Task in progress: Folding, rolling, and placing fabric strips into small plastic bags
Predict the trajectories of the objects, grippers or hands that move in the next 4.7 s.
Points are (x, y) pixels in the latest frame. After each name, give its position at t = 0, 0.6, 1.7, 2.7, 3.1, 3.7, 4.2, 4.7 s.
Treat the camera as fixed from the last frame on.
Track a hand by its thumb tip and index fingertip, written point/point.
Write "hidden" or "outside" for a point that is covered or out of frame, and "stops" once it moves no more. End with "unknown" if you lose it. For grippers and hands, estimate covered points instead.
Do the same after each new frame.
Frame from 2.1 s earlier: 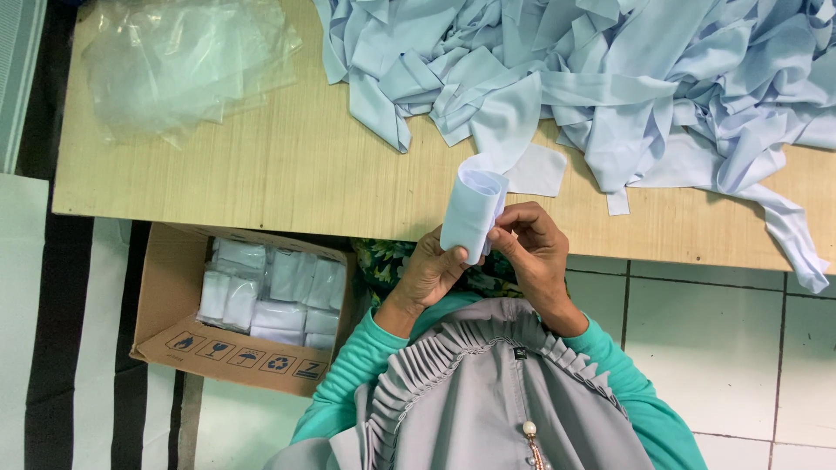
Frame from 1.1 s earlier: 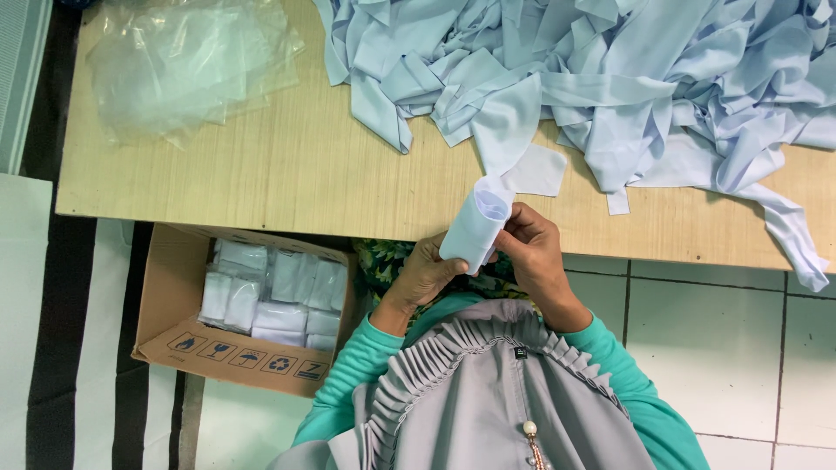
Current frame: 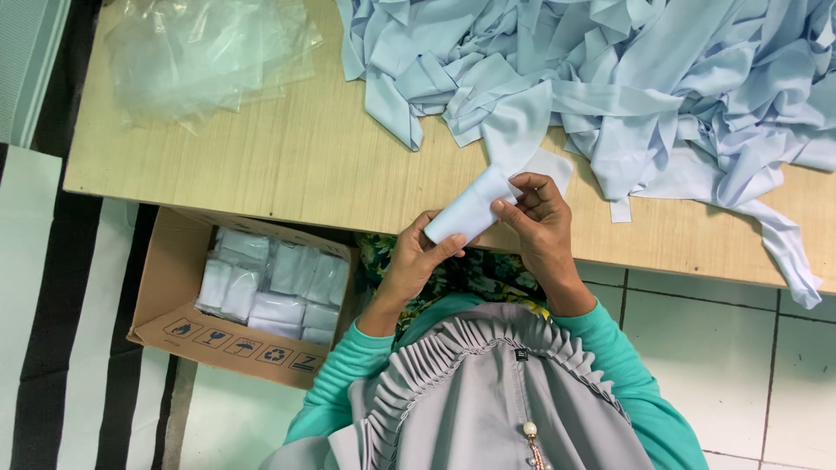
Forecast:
rolled light blue fabric bundle: (472, 209) (445, 178) (373, 153) (373, 109) (374, 97) (400, 84) stops
small clear plastic bag: hidden hidden hidden (230, 33) (283, 73) (312, 174) (313, 150) (312, 135)
left hand: (467, 239)/(459, 218) (444, 206)/(438, 190) (363, 173)/(351, 130) (273, 49)/(267, 47) (330, 121)/(333, 116) (184, 113)/(206, 106) (265, 132)/(203, 108) (378, 168)/(373, 166)
right hand: (496, 200)/(514, 182) (456, 197)/(461, 165) (366, 164)/(362, 141) (362, 114)/(364, 98) (362, 101)/(368, 87) (390, 77)/(396, 68) stops

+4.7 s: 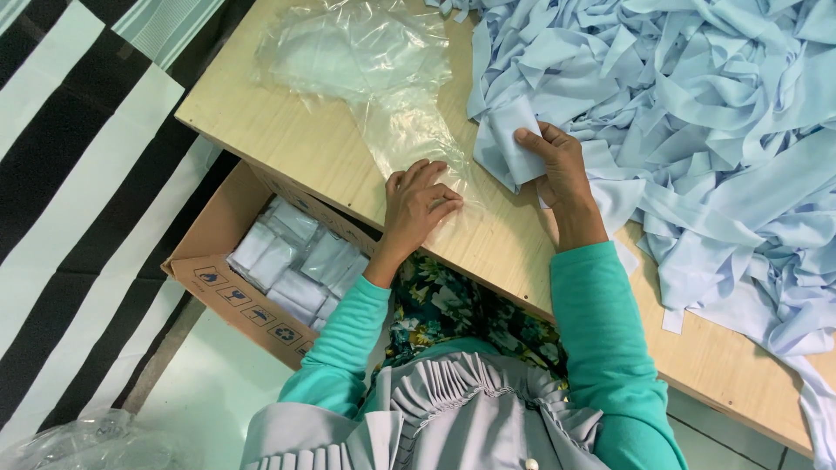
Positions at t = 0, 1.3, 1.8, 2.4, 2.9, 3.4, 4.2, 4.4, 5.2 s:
rolled light blue fabric bundle: (519, 141) (516, 217) (518, 218) (505, 222) (496, 220) (494, 203) (474, 185) (467, 176) (440, 171)
small clear plastic bag: (415, 154) (415, 150) (416, 154) (419, 159) (416, 188) (410, 187) (406, 189) (401, 189) (397, 193)
left hand: (462, 204)/(457, 201) (477, 220)/(461, 207) (474, 205)/(466, 203) (474, 199)/(470, 200) (485, 227)/(479, 222) (488, 232)/(487, 184) (491, 234)/(486, 182) (479, 219)/(471, 171) (486, 227)/(472, 169)
right hand: (514, 133)/(516, 126) (506, 219)/(517, 201) (510, 219)/(518, 201) (495, 220)/(502, 203) (492, 220)/(519, 168) (483, 197)/(504, 135) (510, 171)/(525, 131) (494, 174)/(519, 124) (484, 174)/(506, 115)

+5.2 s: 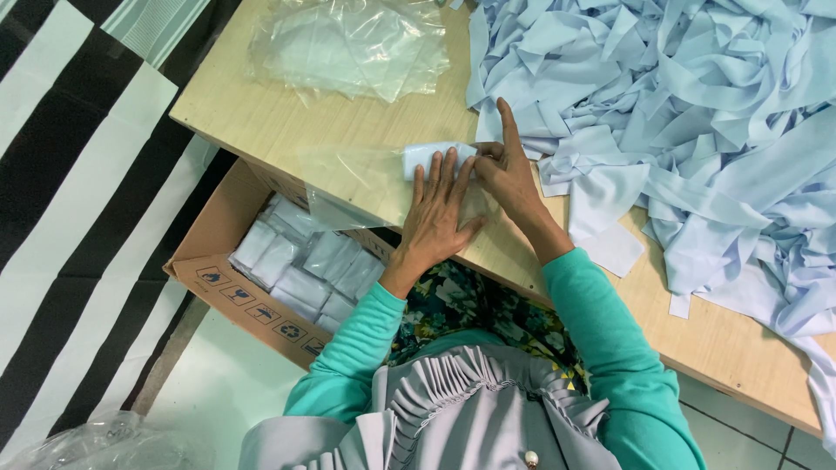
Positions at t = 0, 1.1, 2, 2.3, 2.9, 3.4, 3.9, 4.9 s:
rolled light blue fabric bundle: (439, 162) (403, 155) (367, 157) (387, 150) (395, 143) (364, 143) (393, 155) (438, 143)
small clear plastic bag: (396, 187) (383, 175) (369, 180) (385, 173) (401, 161) (379, 162) (404, 165) (445, 104)
left hand: (487, 218)/(472, 159) (449, 188)/(432, 141) (439, 181)/(424, 140) (429, 174)/(407, 136) (405, 168)/(381, 125) (412, 175)/(388, 127) (398, 157)/(392, 129) (463, 136)/(438, 106)
right hand: (483, 164)/(505, 103) (448, 161)/(458, 102) (439, 166)/(435, 99) (461, 153)/(463, 89) (440, 144)/(464, 83) (400, 144)/(423, 75) (424, 144)/(419, 71) (459, 149)/(475, 94)

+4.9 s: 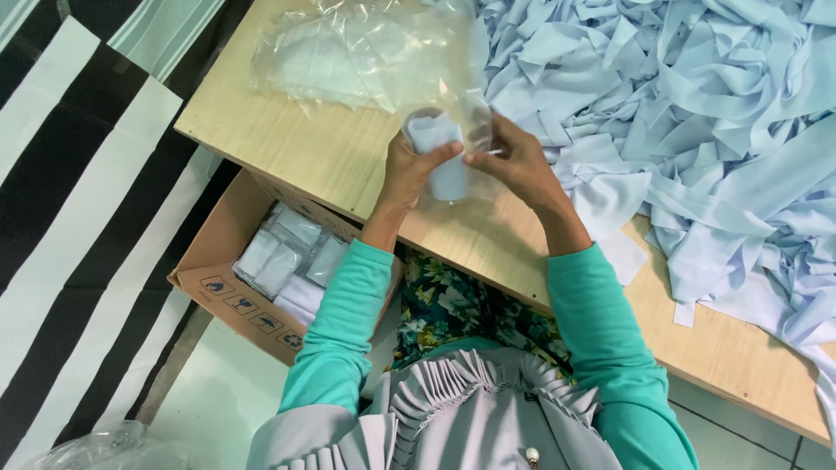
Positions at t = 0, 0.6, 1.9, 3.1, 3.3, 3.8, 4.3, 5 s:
rolled light blue fabric bundle: (440, 155) (437, 155) (431, 202) (410, 179) (377, 151) (371, 132) stops
small clear plastic bag: (447, 117) (449, 126) (454, 160) (442, 183) (409, 153) (395, 146) stops
left hand: (465, 148)/(440, 118) (406, 105)/(430, 94) (447, 233)/(450, 208) (401, 200)/(410, 172) (369, 165)/(379, 127) (575, 132)/(597, 97) (656, 179)/(678, 151) (645, 141)/(651, 128)
right hand: (462, 160)/(477, 107) (465, 165)/(467, 148) (518, 120)/(514, 116) (642, 169)/(640, 162) (677, 178)/(673, 169) (744, 163)/(782, 130) (777, 126)/(800, 106) (745, 47)/(757, 38)

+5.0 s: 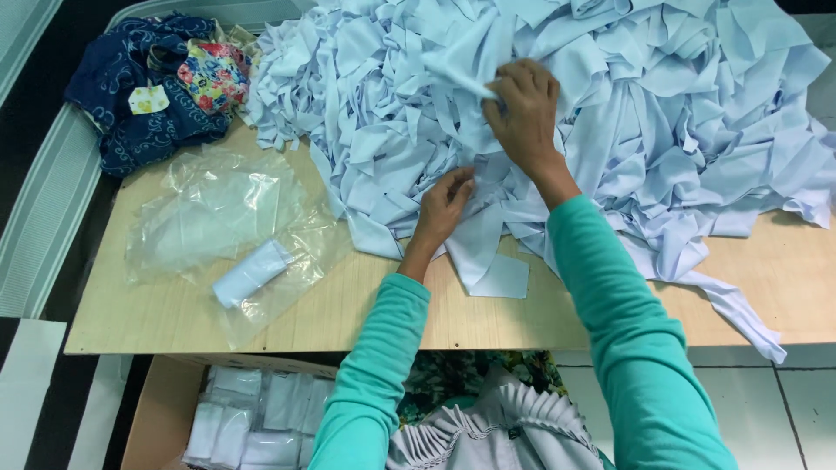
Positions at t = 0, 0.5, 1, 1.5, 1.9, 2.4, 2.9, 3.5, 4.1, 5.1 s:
wide light blue fabric piece: (468, 89) (460, 183) (504, 218) (520, 217) (502, 249) (504, 288) (497, 289) (486, 289) (504, 301) (506, 300)
left hand: (470, 184)/(472, 171) (440, 162)/(456, 178) (493, 223)/(490, 188) (513, 277)/(518, 247) (457, 290)/(466, 274) (446, 269)/(452, 248) (407, 261)/(411, 241) (401, 269)/(408, 259) (407, 295)/(408, 258) (426, 299)/(415, 278)
right hand: (488, 99)/(491, 91) (477, 219)/(477, 215) (550, 178)/(540, 169) (571, 162)/(568, 150) (579, 214)/(600, 172) (595, 273)/(617, 245) (592, 305)/(613, 275) (584, 300)/(586, 286) (640, 316)/(641, 304) (609, 304)/(638, 285)

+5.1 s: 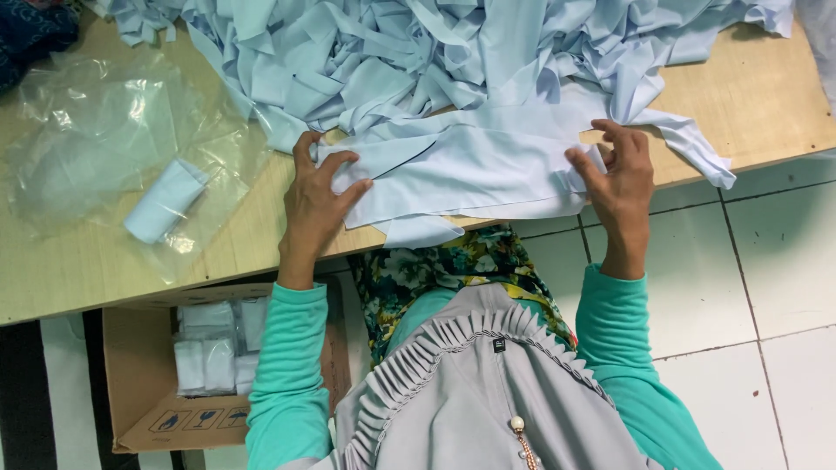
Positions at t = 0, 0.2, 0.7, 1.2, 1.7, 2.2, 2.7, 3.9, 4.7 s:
wide light blue fabric piece: (460, 171) (462, 172) (452, 163) (447, 165) (434, 161) stops
narrow light blue fabric strip: (419, 231) (419, 231) (419, 231) (419, 231) (419, 231) (419, 231) (419, 231) (462, 263) (461, 197)
left hand: (371, 183)/(354, 163) (361, 169)/(353, 165) (335, 111)/(325, 105) (363, 196)/(363, 188) (390, 264)/(393, 259) (403, 259)/(414, 249) (430, 260)/(435, 258) (390, 250)/(385, 236) (366, 202)/(361, 179)
right hand: (567, 152)/(596, 125) (555, 171)/(591, 160) (617, 151)/(617, 160) (595, 141)/(592, 152) (458, 229)/(463, 217) (433, 277)/(434, 270) (444, 250)/(453, 235) (531, 265)/(529, 241) (539, 178)/(538, 149)

